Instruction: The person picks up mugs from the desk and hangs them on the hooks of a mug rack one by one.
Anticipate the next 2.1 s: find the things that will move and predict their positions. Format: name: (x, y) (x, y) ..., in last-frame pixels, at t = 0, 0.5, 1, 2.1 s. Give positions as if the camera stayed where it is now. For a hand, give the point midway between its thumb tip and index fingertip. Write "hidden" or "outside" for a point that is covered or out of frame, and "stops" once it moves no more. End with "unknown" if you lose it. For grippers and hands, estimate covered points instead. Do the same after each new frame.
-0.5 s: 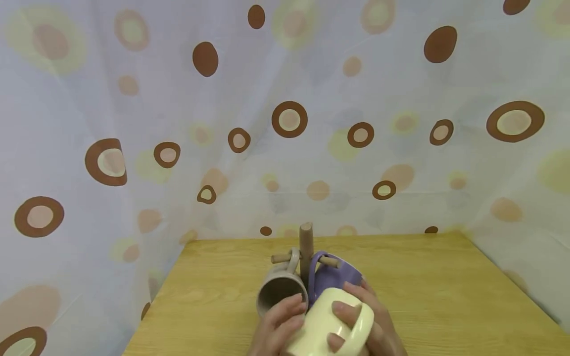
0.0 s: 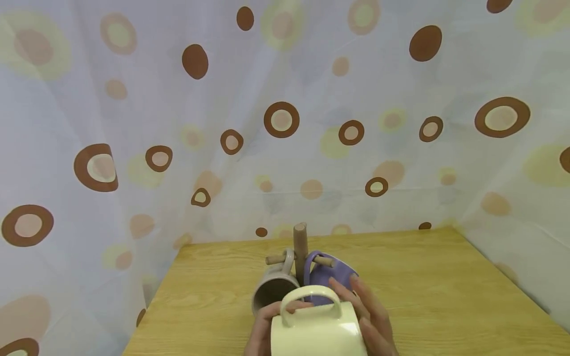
pale yellow mug: (318, 331) (333, 307) (328, 213) (312, 239)
left hand: (299, 323) (307, 297) (311, 280) (311, 283)

